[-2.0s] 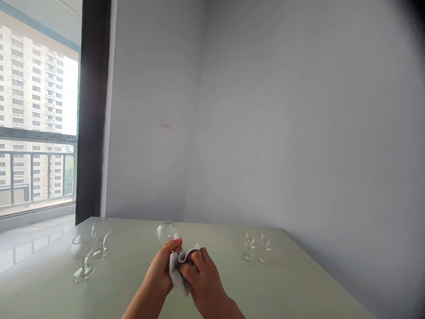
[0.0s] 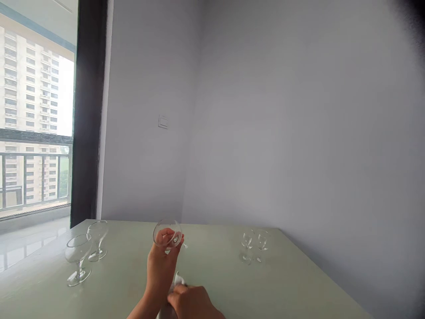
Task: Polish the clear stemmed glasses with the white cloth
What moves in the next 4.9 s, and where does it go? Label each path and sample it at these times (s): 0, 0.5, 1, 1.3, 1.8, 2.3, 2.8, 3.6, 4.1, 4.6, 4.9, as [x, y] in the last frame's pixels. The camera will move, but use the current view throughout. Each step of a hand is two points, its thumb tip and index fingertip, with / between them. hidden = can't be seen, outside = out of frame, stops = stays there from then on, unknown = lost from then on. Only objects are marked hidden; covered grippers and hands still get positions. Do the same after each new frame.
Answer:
white cloth: [173, 297] [164, 298] [164, 298] [164, 298] [164, 298] [164, 298] outside [199, 302] [174, 294] [170, 305] [179, 308]
clear stemmed glass: [168, 238] [188, 245] [249, 248] [284, 250] [277, 247] stops
clear stemmed glass: [78, 259] [78, 259] [78, 259] [78, 259] [78, 259] [78, 259] [73, 263] [142, 251] [178, 278] [177, 283] [182, 284]
left hand: [183, 237]/[177, 238] [198, 252]/[191, 247] [193, 267]/[192, 267] [187, 267]/[189, 272] [186, 266]/[188, 272] [184, 263]/[186, 266] [101, 254]/[84, 257] [140, 258]/[139, 256] [167, 290]/[174, 279] [175, 293]/[178, 282] [178, 296]/[178, 293]
right hand: [170, 309]/[170, 306] [196, 260]/[192, 266] [243, 256]/[242, 264] [279, 258]/[280, 267] [272, 255]/[275, 260] [244, 272]/[242, 275] outside [212, 251]/[217, 260] [173, 297]/[172, 286] [186, 298]/[181, 291] [192, 295]/[189, 290]

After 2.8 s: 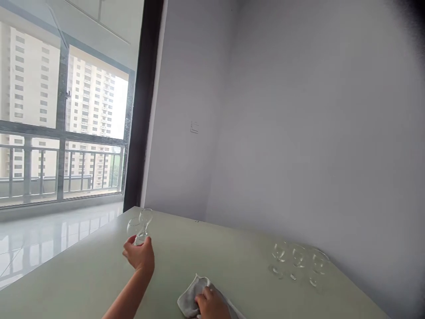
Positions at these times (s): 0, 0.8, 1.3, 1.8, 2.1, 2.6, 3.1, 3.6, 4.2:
white cloth: [197, 297] [249, 282] [229, 270] [233, 273] [242, 276] [244, 279] [251, 272] [249, 268] [267, 254]
clear stemmed glass: [135, 236] [180, 238] [209, 269] [210, 272] [214, 274] [208, 288] [212, 276] [209, 269] [217, 282]
left hand: [150, 234]/[138, 234] [178, 244]/[176, 242] [199, 277]/[205, 270] [208, 281]/[209, 273] [211, 284]/[210, 282] [210, 280]/[205, 298] [212, 280]/[207, 289] [209, 278]/[204, 274] [212, 285]/[218, 297]
right hand: outside/[193, 305] [243, 252]/[247, 262] [208, 283]/[205, 274] [220, 287]/[213, 280] [225, 286]/[221, 281] [227, 304]/[223, 295] [223, 289]/[219, 284] [220, 279]/[214, 274] [250, 273]/[231, 263]

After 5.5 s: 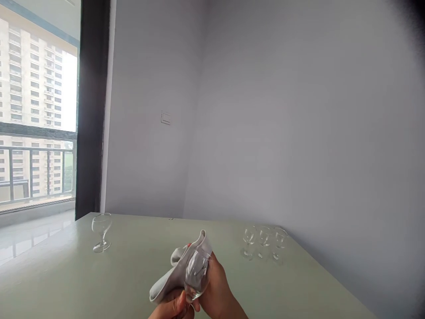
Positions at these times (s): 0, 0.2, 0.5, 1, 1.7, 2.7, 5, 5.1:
white cloth: [181, 270] [175, 271] [197, 280] [177, 271] [181, 300] [164, 297] [154, 285] [154, 285]
clear stemmed glass: [189, 275] [189, 274] [181, 266] [180, 261] [175, 266] [160, 264] [218, 248] [258, 253]
right hand: [207, 243]/[191, 254] [202, 250]/[189, 271] [205, 250]/[203, 255] [173, 281]/[168, 283] [177, 274]/[175, 290] [172, 310]/[158, 293] [212, 263]/[209, 268] [249, 262]/[246, 267]

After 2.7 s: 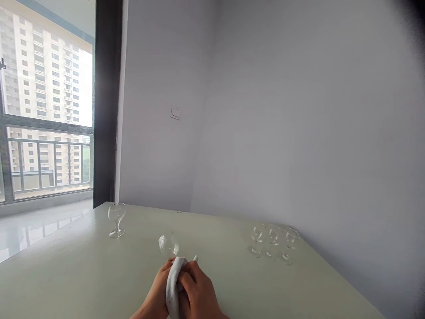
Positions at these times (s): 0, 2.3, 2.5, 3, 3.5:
white cloth: [175, 284] [165, 271] stops
clear stemmed glass: [171, 253] [227, 243] [268, 250] [314, 253] [308, 249]
right hand: [182, 295]/[169, 279] [219, 256]/[216, 260] [257, 258]/[254, 263] [304, 260]/[308, 267] [312, 264]/[314, 264]

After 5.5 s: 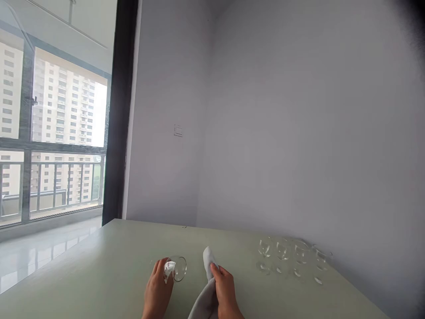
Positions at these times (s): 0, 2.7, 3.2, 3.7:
white cloth: [207, 291] [214, 297] [215, 303] [214, 303]
clear stemmed glass: [174, 269] [206, 299] [206, 293] [205, 293]
left hand: [168, 270]/[170, 262] [199, 308]/[195, 312] [195, 296]/[203, 290] [197, 305]/[200, 296]
right hand: [211, 261]/[216, 279] [213, 316]/[208, 311] [219, 296]/[210, 296] [213, 305]/[209, 303]

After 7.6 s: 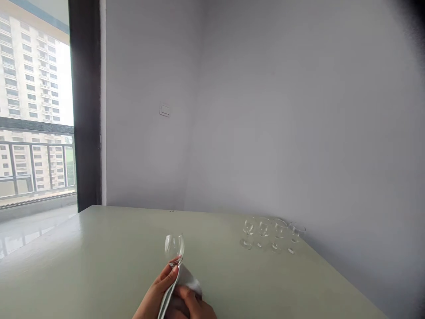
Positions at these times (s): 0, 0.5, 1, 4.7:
clear stemmed glass: [175, 259] [169, 264] [154, 262] [237, 235]
left hand: [181, 265]/[183, 260] [180, 271]/[182, 275] [172, 263]/[173, 261] unknown

